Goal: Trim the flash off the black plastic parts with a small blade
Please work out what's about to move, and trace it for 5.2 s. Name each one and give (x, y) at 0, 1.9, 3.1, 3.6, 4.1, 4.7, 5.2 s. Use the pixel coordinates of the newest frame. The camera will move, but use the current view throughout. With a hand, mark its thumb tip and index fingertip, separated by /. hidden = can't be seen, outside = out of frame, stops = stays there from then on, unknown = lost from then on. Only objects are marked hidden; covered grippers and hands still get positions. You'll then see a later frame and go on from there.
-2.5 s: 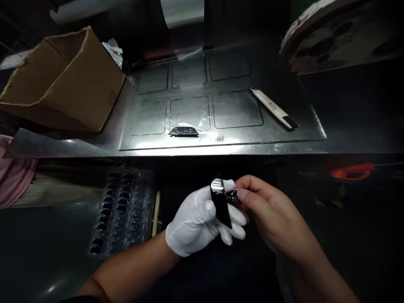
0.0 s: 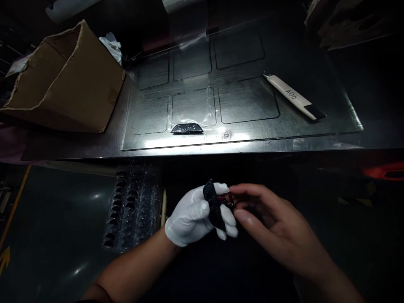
black plastic part: (213, 205) (224, 192) (193, 170) (124, 186) (160, 190) (211, 195) (230, 206)
beige utility knife marked A06: (294, 97) (294, 97) (294, 97) (294, 97) (294, 78) (248, 185) (248, 202)
left hand: (203, 201)/(228, 190) (237, 201)/(252, 174) (193, 185)/(205, 167) (115, 202)/(147, 170) unknown
right hand: (235, 210)/(229, 190) (243, 187)/(240, 196) (204, 182)/(200, 178) outside (290, 89)/(282, 79) (252, 196)/(228, 178) (241, 268)/(250, 220)

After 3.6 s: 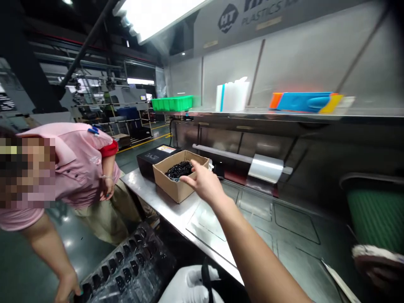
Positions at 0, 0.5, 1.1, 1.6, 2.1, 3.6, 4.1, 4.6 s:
black plastic part: (206, 279) outside outside outside outside outside outside outside
beige utility knife marked A06: (341, 284) (359, 300) outside outside outside outside outside outside
right hand: (188, 175)/(192, 166) outside/(346, 288) outside outside outside outside outside outside

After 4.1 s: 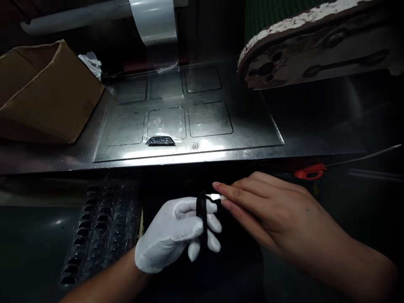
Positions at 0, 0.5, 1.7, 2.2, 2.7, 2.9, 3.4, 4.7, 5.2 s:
black plastic part: (201, 217) (203, 217) (170, 185) (169, 189) (172, 187) (173, 186) (163, 183) hidden hidden
beige utility knife marked A06: (219, 198) (219, 195) (220, 191) (209, 197) (209, 197) (204, 197) (216, 182) (241, 124) (241, 124)
red air blow gun: (311, 172) (311, 172) (311, 172) (311, 172) (311, 172) (311, 172) (311, 172) hidden (247, 208)
left hand: (207, 219)/(218, 210) (208, 218)/(217, 214) (177, 185)/(185, 174) (180, 191)/(185, 176) (182, 190)/(184, 177) (183, 189)/(182, 175) (171, 183)/(179, 171) (200, 178)/(200, 176) (201, 186)/(201, 187)
right hand: (230, 204)/(214, 185) (227, 199)/(214, 183) (223, 201)/(217, 188) (211, 207)/(213, 199) (223, 205)/(224, 210) (219, 201)/(219, 208) (219, 190)/(206, 178) unknown

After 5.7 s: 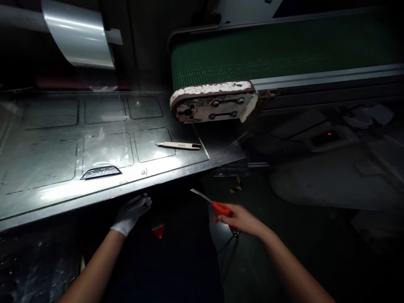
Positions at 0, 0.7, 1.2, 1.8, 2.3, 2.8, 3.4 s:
black plastic part: hidden (133, 214) (111, 214) (106, 156) stops
beige utility knife marked A06: (180, 146) (180, 146) (180, 146) (178, 145) (176, 145) (98, 156) (153, 151)
red air blow gun: (222, 210) (226, 173) stops
left hand: (146, 200)/(146, 196) (129, 220)/(137, 203) (109, 224)/(118, 198) (93, 221)/(114, 210) outside/(9, 193) (74, 166)/(79, 164) (73, 166)/(79, 162)
right hand: (219, 215)/(214, 207) (197, 181)/(197, 183) (117, 219)/(117, 223) (109, 155)/(117, 154) (180, 148)/(178, 144) (104, 158)/(102, 155) (157, 149)/(153, 147)

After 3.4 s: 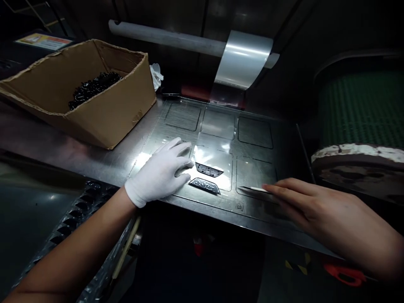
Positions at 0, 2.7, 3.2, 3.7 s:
beige utility knife marked A06: (258, 191) hidden (288, 192) (288, 192)
left hand: (190, 173)/(194, 171) (74, 259)/(68, 258) (135, 227)/(138, 224) (221, 183)/(225, 181)

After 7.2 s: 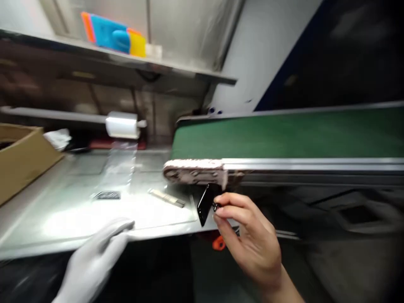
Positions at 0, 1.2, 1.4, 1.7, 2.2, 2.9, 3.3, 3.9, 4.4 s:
black plastic part: (206, 203) (108, 295) (110, 295) (111, 292) (111, 292) (113, 294) (115, 293) (115, 293) (114, 299)
left hand: (129, 236)/(136, 228) (97, 284)/(130, 266) (100, 282)/(130, 267) (101, 278)/(131, 264) (101, 277)/(131, 264) (104, 278)/(134, 270) (106, 275)/(136, 270) (106, 277)/(137, 271) (104, 284)/(135, 276)
right hand: (222, 219)/(221, 215) (127, 287)/(120, 294) (130, 287)/(122, 294) (129, 284)/(122, 292) (129, 284)/(123, 289) (128, 287)/(123, 297) (130, 286)/(126, 296) (130, 287)/(125, 299) (129, 291)/outside

